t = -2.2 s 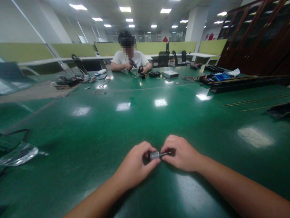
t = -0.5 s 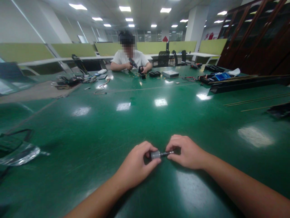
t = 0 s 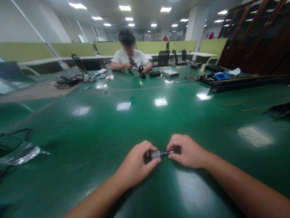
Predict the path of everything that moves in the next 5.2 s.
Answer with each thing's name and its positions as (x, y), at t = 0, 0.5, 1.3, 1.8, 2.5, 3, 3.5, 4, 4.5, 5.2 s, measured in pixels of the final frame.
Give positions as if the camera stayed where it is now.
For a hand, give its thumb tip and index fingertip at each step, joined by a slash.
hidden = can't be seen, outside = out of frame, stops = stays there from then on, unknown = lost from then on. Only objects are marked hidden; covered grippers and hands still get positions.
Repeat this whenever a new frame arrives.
small dark metal fitting: (169, 153) (171, 151) (174, 150) (178, 146) (163, 152) (163, 153) (163, 153) (163, 154) (165, 153) (167, 154)
right hand: (170, 156)/(169, 154) (172, 155)/(171, 154) (174, 154)/(172, 153) (180, 149)/(179, 147) (165, 158)/(160, 151) (163, 157)/(162, 155) (164, 158)/(162, 156) (164, 157)/(162, 156) (166, 158)/(164, 156) (168, 158)/(166, 156)

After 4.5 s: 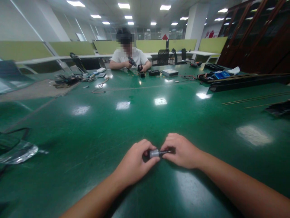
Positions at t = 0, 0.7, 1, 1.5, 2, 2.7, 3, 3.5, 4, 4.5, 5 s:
small dark metal fitting: (163, 152) (165, 152) (167, 152) (168, 152) (169, 151) (172, 150) (173, 150) (174, 149) (176, 148) (162, 151) (162, 153)
right hand: (164, 156)/(162, 154) (166, 156)/(164, 154) (167, 156)/(165, 154) (169, 155)/(167, 154) (170, 155)/(169, 154) (173, 155)/(171, 153) (174, 154)/(171, 153) (175, 153)/(172, 152) (178, 152)/(176, 151) (162, 156)/(161, 154) (162, 157)/(160, 154)

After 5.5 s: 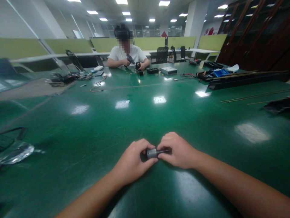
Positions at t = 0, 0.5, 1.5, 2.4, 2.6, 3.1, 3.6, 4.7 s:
small dark metal fitting: (159, 152) (159, 152) (160, 152) (163, 152) (163, 152) (166, 152) (168, 150) (158, 152)
right hand: (159, 156)/(158, 154) (159, 157)/(158, 154) (161, 156)/(160, 154) (165, 155)/(164, 153) (165, 156)/(164, 154) (167, 155)/(166, 153) (169, 154)/(169, 153) (158, 157)/(157, 154)

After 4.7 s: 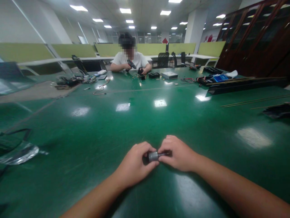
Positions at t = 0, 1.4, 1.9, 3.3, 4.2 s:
small dark metal fitting: (160, 154) (162, 156) (163, 156) (168, 155) (172, 154)
right hand: (160, 159)/(159, 156) (162, 159)/(161, 158) (163, 160)/(162, 158) (169, 159)/(168, 158) (172, 159)/(171, 157)

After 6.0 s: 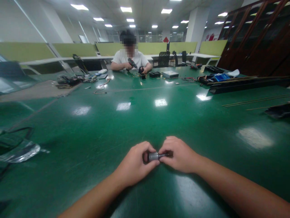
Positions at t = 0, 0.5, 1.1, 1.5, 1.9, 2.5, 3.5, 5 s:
small dark metal fitting: (161, 155) (162, 155) (164, 155) (165, 154) (166, 154) (168, 154) (175, 151) (161, 155)
right hand: (161, 159)/(160, 158) (163, 160)/(161, 158) (165, 159)/(164, 157) (165, 158)/(164, 157) (166, 159)/(165, 157) (169, 157)/(168, 156) (176, 154)/(175, 152) (162, 160)/(161, 158)

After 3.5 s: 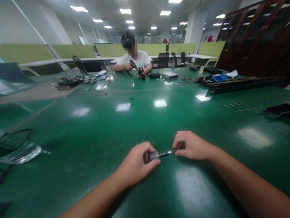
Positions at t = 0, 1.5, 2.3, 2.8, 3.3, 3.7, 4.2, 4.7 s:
small dark metal fitting: (175, 150) (162, 155) (164, 155) (166, 154) (167, 153) (168, 153) (169, 153) (171, 152)
right hand: (176, 153)/(176, 151) (163, 159)/(162, 158) (165, 159)/(163, 158) (168, 158)/(166, 157) (169, 157)/(167, 156) (169, 156)/(168, 155) (171, 156)/(170, 155) (172, 155)/(171, 154)

